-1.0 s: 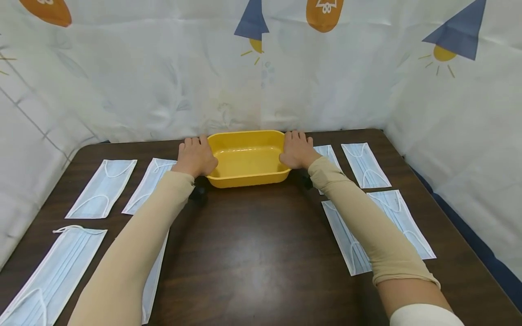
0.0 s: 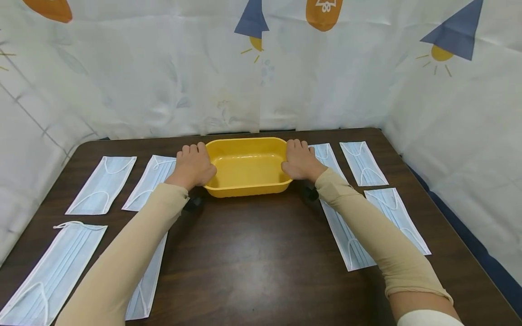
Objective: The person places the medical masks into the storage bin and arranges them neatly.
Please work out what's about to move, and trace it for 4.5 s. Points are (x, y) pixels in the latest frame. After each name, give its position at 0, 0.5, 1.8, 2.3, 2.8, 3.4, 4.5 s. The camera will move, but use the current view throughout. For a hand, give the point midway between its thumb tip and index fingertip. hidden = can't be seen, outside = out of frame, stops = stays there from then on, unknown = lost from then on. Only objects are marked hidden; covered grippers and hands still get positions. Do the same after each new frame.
yellow plastic storage bin: (247, 167) (249, 174) (253, 207) (254, 214) stops
left hand: (193, 159) (194, 166) (194, 203) (193, 210) (191, 208) stops
right hand: (280, 155) (283, 164) (291, 193) (292, 200) (292, 198) (287, 192) (333, 147)

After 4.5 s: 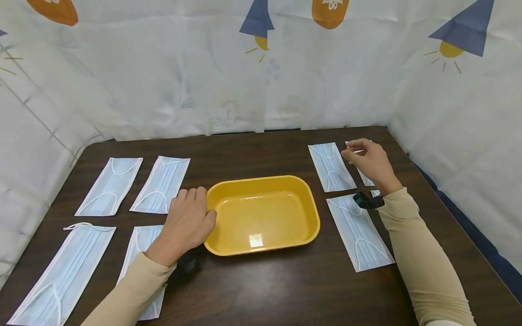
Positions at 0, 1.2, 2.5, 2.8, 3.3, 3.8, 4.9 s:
right hand: (340, 147) (339, 156) (337, 162) (338, 163) (336, 164) stops

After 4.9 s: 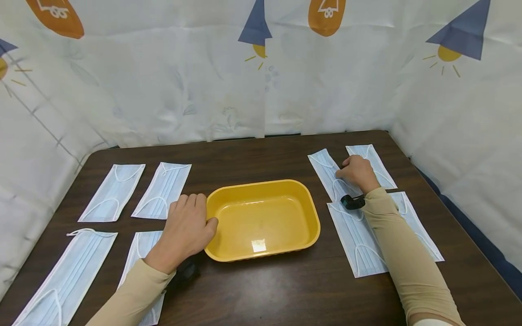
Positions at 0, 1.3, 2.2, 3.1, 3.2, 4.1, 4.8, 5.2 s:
light blue medical mask: (333, 175) (334, 176) (339, 170) (337, 162) (336, 160) (319, 147) (296, 153) (284, 164)
right hand: (336, 171) (339, 171) (340, 166) (340, 154) (339, 153) (323, 139) (299, 147) (285, 156)

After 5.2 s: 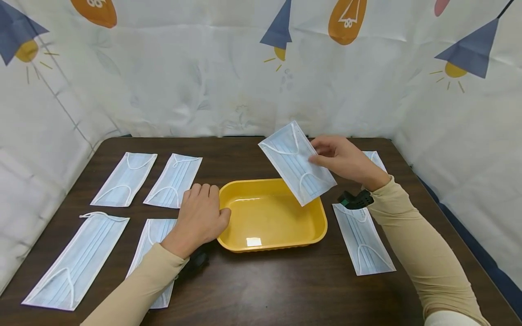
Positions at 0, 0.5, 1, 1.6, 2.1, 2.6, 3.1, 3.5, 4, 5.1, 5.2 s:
light blue medical mask: (298, 163) (283, 175) (272, 186) (265, 197) (267, 208) (267, 217) (268, 220) stops
right hand: (300, 156) (284, 169) (272, 180) (263, 189) (260, 200) (257, 205) (256, 207) (255, 206) (259, 196) (286, 172) (289, 171)

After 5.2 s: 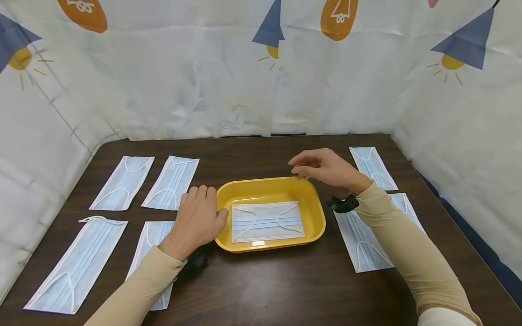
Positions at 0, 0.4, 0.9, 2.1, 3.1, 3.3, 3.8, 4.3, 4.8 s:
right hand: (286, 169) (304, 157) (330, 144) (366, 143) (377, 150) (378, 153) (374, 160) (376, 163) (376, 165)

